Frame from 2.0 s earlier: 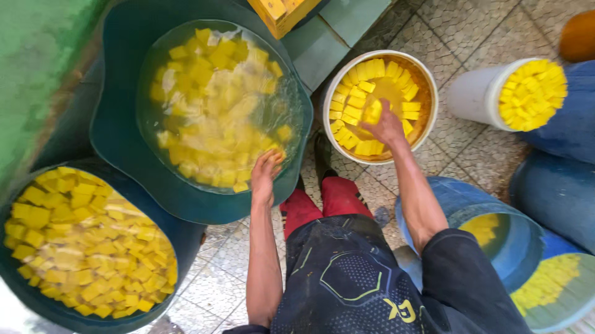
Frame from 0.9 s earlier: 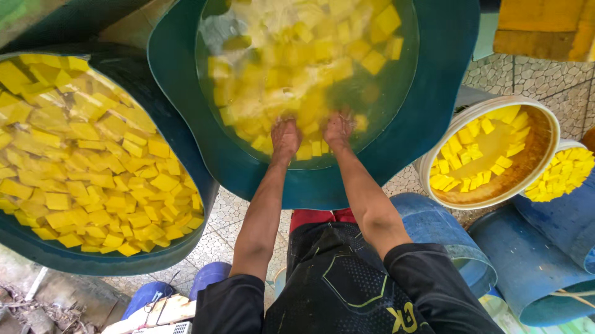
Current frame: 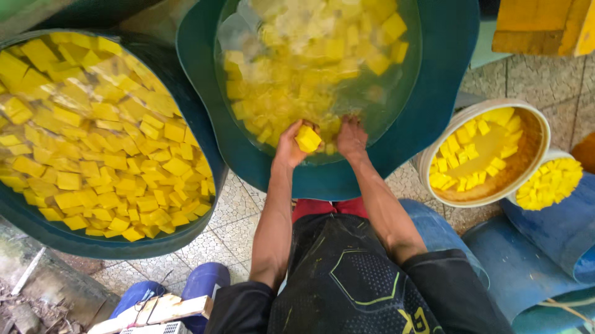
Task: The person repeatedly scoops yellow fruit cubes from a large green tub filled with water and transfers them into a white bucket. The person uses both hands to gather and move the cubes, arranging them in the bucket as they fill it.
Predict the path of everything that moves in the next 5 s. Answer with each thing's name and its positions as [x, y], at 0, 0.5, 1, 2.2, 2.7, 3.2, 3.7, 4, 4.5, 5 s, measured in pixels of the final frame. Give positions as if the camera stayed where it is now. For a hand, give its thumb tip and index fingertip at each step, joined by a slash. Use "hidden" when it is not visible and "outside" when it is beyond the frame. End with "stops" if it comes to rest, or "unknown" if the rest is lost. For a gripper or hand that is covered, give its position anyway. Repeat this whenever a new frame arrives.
stack of yellow cubes: [308, 139] [299, 134] [316, 133] [468, 140] [474, 147] stops
stack of yellow cubes: hidden hidden hidden hidden hidden hidden [307, 129] [288, 122] [279, 113] [292, 107]
left hand: [300, 112]/[312, 117] [286, 114]/[298, 114] [305, 113]/[315, 109] [334, 162]/[339, 151] [325, 129]/[313, 123] [327, 128]/[327, 124] [301, 113]/[306, 103] [271, 103]/[283, 95] [262, 95]/[265, 83] [257, 82]/[284, 64]
right hand: [328, 132]/[342, 107] [319, 123]/[320, 116] [338, 147]/[338, 125] [476, 144]/[495, 111] [353, 112]/[357, 89] [347, 110]/[354, 102] [336, 116]/[344, 105] [297, 103]/[306, 76] [295, 96]/[300, 77] [335, 77]/[342, 67]

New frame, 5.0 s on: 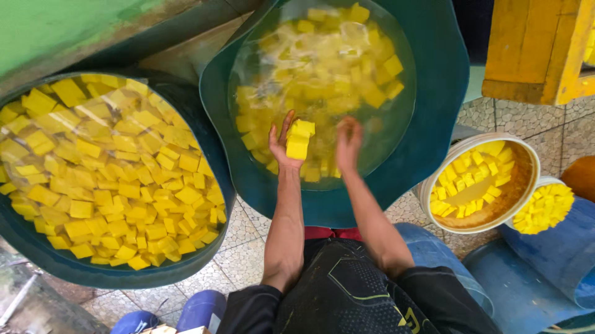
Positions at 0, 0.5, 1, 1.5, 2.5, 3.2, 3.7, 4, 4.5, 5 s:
stack of yellow cubes: [299, 139] [287, 140] [309, 144] [391, 177] [459, 181] hidden hidden hidden hidden hidden
yellow cube: hidden hidden hidden hidden hidden hidden [347, 156] [494, 186] [475, 178] hidden
left hand: [268, 116]/[293, 100] [260, 127]/[277, 111] [270, 129]/[297, 113] [377, 150]/[405, 128] [295, 197]/[291, 186] [292, 197]/[286, 186] [277, 180]/[272, 169] [310, 179]/[304, 169] [319, 202]/[311, 191] [308, 184]/[301, 174]
right hand: [341, 113]/[346, 103] [336, 87]/[354, 86] [337, 156]/[336, 135] [394, 161]/[423, 133] [450, 185]/[470, 159] [339, 144]/[344, 138] [348, 152]/[353, 140] [485, 186]/[494, 176] [469, 178]/[484, 166] [458, 167]/[459, 158]

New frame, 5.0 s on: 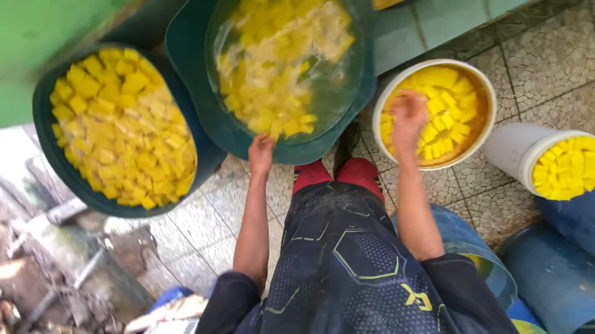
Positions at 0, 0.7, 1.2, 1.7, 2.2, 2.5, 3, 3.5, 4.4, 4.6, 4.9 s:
stack of yellow cubes: hidden hidden [277, 103] [270, 94] [265, 94] [264, 107] [298, 100] [400, 116] hidden hidden hidden
left hand: [274, 134]/[270, 127] [299, 115]/[299, 112] [265, 80]/[279, 81] [265, 74]/[268, 72] [253, 76]/[265, 72] [253, 96]/[261, 86] [274, 85]/[292, 77] [376, 103]/[385, 87] [264, 94]/[251, 86] [264, 78]/[253, 65] [265, 84]/[252, 69]
right hand: [400, 96]/[401, 89] [296, 117]/[305, 104] [276, 67]/[280, 68] [278, 54]/[291, 44] [266, 26]/[272, 16] [267, 38]/[275, 18] [296, 118]/[309, 81] [382, 127]/[416, 104] [298, 79]/[302, 64] [277, 60]/[284, 52] [277, 63]/[283, 57]

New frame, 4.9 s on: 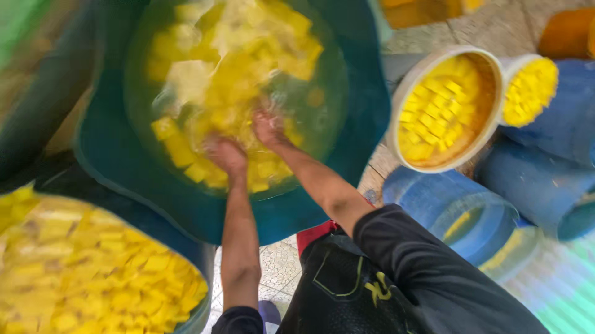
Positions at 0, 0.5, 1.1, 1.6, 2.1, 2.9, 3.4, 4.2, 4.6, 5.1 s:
stack of yellow cubes: hidden [235, 141] [249, 127] [258, 127] [267, 147] [340, 140] [394, 130] hidden hidden hidden
left hand: [232, 129]/[209, 118] [230, 126]/[223, 120] [233, 108]/[237, 101] [236, 94]/[253, 90] [257, 127]/[265, 121] [311, 132]/[333, 105] [342, 151]/[335, 134] [274, 142]/[262, 125] [264, 138]/[259, 128] [215, 136]/[221, 128]
right hand: [244, 103]/[247, 93] [241, 123]/[242, 104] [286, 54]/[302, 44] [238, 98]/[238, 77] [254, 52]/[262, 28] [340, 150]/[361, 99] [397, 139]/[395, 110] [264, 116]/[270, 92] [259, 124]/[269, 91] [234, 144]/[225, 124]

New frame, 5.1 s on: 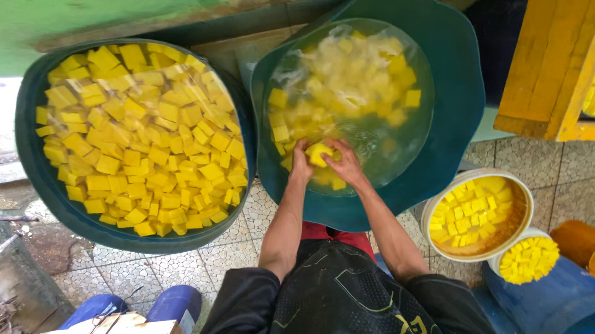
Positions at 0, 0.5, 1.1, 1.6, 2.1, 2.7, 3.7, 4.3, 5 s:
stack of yellow cubes: [319, 154] [281, 151] [332, 134] [335, 136] [329, 122] [402, 151] [437, 241] hidden hidden
left hand: [307, 129]/[314, 127] [266, 143]/[276, 133] [313, 110]/[329, 107] [327, 126]/[333, 112] [305, 108]/[322, 99] [351, 119]/[396, 112] [401, 186]/[403, 175] [286, 181]/[288, 172] [337, 162]/[336, 150]
right hand: [322, 143]/[326, 126] [284, 119]/[277, 115] [353, 128]/[360, 117] [408, 86]/[426, 82] [387, 104]/[393, 103] [411, 189]/[434, 170] [435, 232]/[453, 232] [476, 216]/[483, 206] [331, 141]/[344, 131]

